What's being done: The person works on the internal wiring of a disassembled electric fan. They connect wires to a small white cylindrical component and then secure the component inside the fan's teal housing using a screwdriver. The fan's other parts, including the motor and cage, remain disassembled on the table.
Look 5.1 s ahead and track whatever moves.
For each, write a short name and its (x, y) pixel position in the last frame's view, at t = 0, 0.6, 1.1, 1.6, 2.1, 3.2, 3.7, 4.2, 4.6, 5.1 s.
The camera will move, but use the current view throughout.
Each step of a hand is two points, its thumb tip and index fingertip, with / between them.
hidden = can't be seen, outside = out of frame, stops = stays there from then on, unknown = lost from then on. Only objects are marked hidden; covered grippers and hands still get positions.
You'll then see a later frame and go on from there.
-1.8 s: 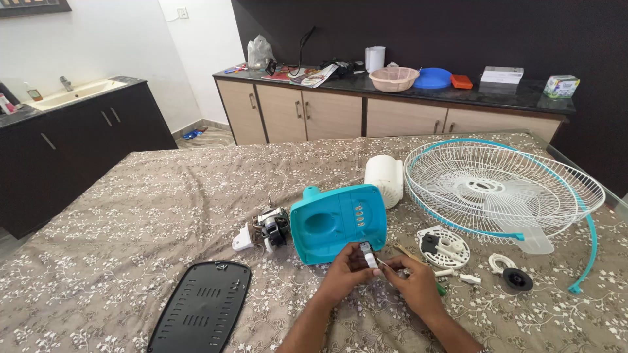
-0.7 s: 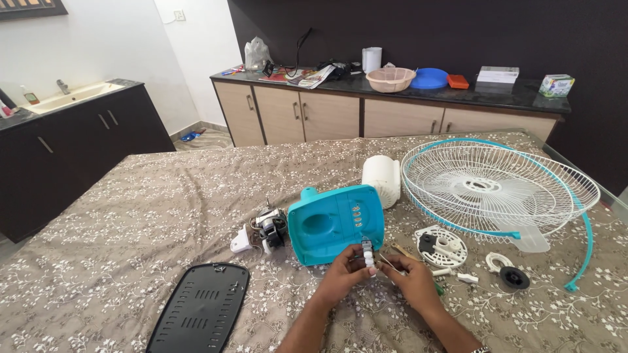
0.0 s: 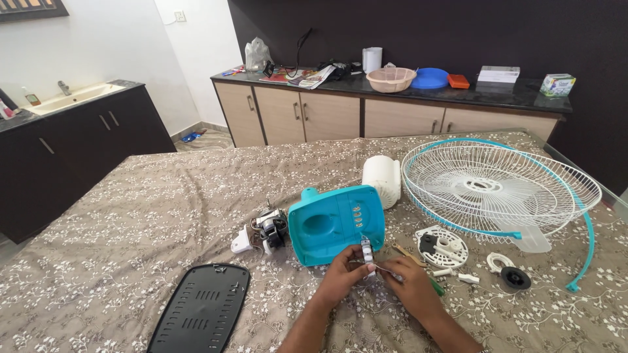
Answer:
right hand: (384, 276)/(381, 264) (385, 262)/(380, 252) (380, 270)/(377, 261) (385, 268)/(385, 265) (384, 264)/(382, 260) (384, 276)/(384, 267) (382, 281)/(383, 269) stops

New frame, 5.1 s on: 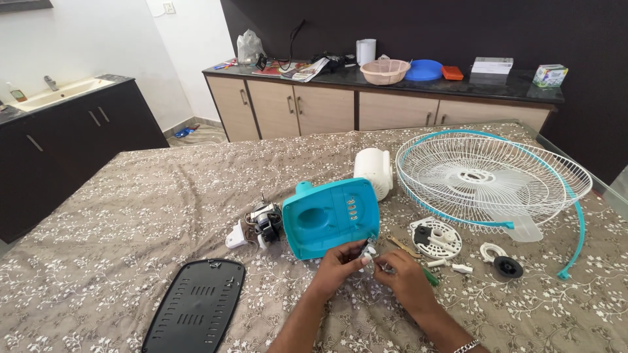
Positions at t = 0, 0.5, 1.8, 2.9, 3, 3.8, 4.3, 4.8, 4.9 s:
black switch block with white buttons: (368, 253) (368, 253) (366, 253) (364, 250) (365, 250) (361, 249) (348, 244) (354, 242) (355, 241)
white cylindrical capacitor: hidden hidden hidden hidden hidden (379, 267) (385, 267) (398, 245) (398, 243)
left hand: (366, 259)/(366, 242) (367, 262)/(366, 242) (364, 260)/(363, 241) (365, 258)/(365, 243) (364, 257)/(365, 245) (359, 251)/(356, 233) (361, 259)/(349, 230) (362, 255)/(351, 234) (365, 253)/(353, 234)
right hand: (375, 274)/(376, 264) (374, 275)/(375, 263) (371, 266)/(371, 255) (376, 267)/(376, 256) (377, 269)/(376, 258) (371, 272)/(377, 256) (378, 273)/(384, 255) (392, 248)/(398, 237) (395, 246)/(401, 237)

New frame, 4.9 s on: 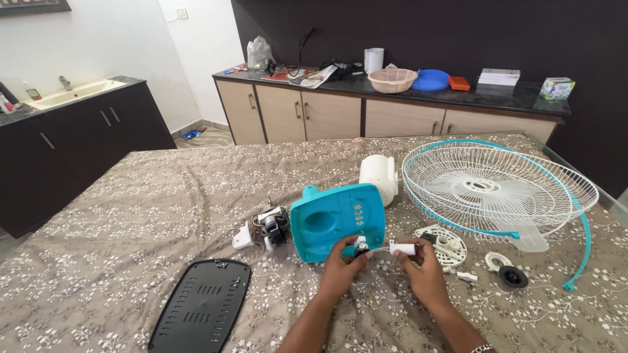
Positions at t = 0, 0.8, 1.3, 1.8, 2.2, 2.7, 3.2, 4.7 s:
black switch block with white buttons: (360, 245) (352, 249) (338, 255) (331, 267) stops
white cylindrical capacitor: (402, 249) (388, 259) (375, 270) (377, 270) (369, 275) stops
left hand: (369, 257)/(358, 238) (358, 257)/(345, 244) (344, 264)/(329, 246) (304, 239)/(278, 227) (298, 244)/(289, 227) (242, 241)/(239, 238) (236, 290)/(228, 282) (371, 271)/(368, 255)
right hand: (399, 252)/(405, 243) (396, 256)/(401, 247) (381, 275)/(386, 265) (382, 279)/(382, 261) (380, 282)/(374, 264) (375, 280)/(380, 260) (378, 276)/(382, 265) (381, 272)/(376, 263)

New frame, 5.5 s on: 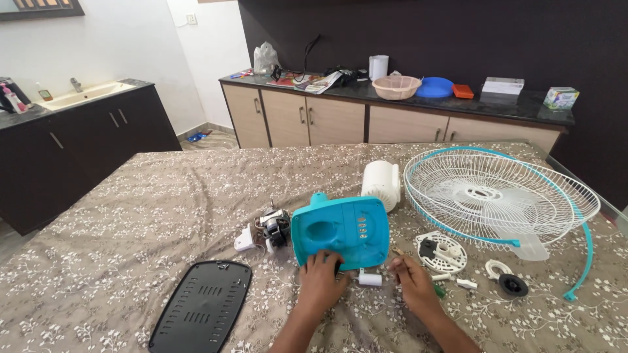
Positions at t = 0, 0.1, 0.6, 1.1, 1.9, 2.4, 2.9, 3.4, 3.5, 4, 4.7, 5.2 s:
white cylindrical capacitor: (370, 279) (370, 279) (361, 280) (365, 279) (377, 240) (372, 222) (375, 224) (374, 224) (376, 228) (376, 222) (371, 224) (375, 232)
left hand: (350, 277)/(340, 262) (352, 278)/(346, 264) (330, 282)/(333, 263) (363, 295)/(353, 269) (371, 246)/(368, 219) (371, 234)/(362, 214) (371, 234)/(369, 215) (373, 233)/(366, 215) (376, 237)/(369, 219) (368, 233)/(367, 216) (365, 234)/(363, 218) (368, 242)/(368, 224)
right hand: (398, 261)/(389, 271) (396, 261)/(390, 268) (382, 274)/(380, 268) (386, 270)/(382, 261) (390, 258)/(389, 250) (388, 238)/(383, 231) (386, 231)/(382, 224) (388, 235)/(384, 231) (389, 233)/(384, 229) (385, 234)/(381, 227) (384, 252)/(377, 245) (392, 249)/(386, 246)

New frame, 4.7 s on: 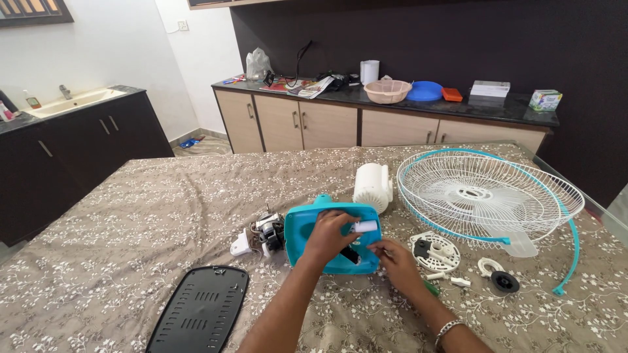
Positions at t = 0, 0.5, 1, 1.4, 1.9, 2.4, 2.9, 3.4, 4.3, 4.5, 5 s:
green-handled screwdriver: (431, 287) (431, 287) (431, 287) (431, 287) (431, 287) (431, 287) (431, 287) (431, 287) (431, 287) (418, 280) (426, 246)
right hand: (378, 254)/(371, 247) (386, 251)/(380, 248) (370, 234)/(368, 231) (371, 232)/(370, 230) (369, 235)/(369, 232) (367, 231)/(368, 230) (367, 232)/(371, 231) (366, 234)/(371, 232) (405, 266)/(413, 261) (419, 293)/(429, 287) (417, 247)/(420, 244)

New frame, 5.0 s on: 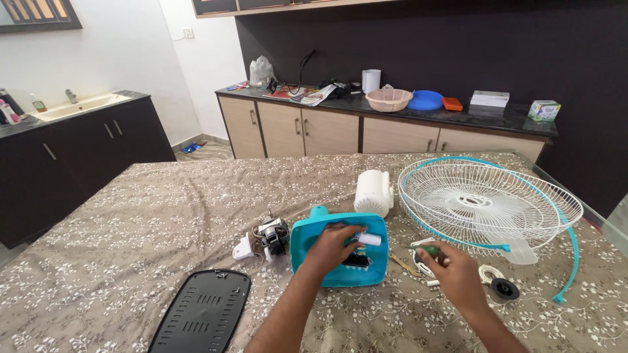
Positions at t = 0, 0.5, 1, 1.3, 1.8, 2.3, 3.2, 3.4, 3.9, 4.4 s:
green-handled screwdriver: (429, 252) (384, 257) (378, 250) (379, 249) (379, 246) (376, 245) (372, 243) (370, 241) (370, 241) (396, 244)
right hand: (419, 254)/(423, 251) (378, 266)/(383, 249) (373, 257)/(380, 244) (374, 258)/(380, 243) (374, 254)/(380, 240) (377, 254)/(369, 243) (373, 259)/(362, 247) (371, 265)/(362, 251) (372, 262)/(364, 253) (385, 241)/(383, 236)

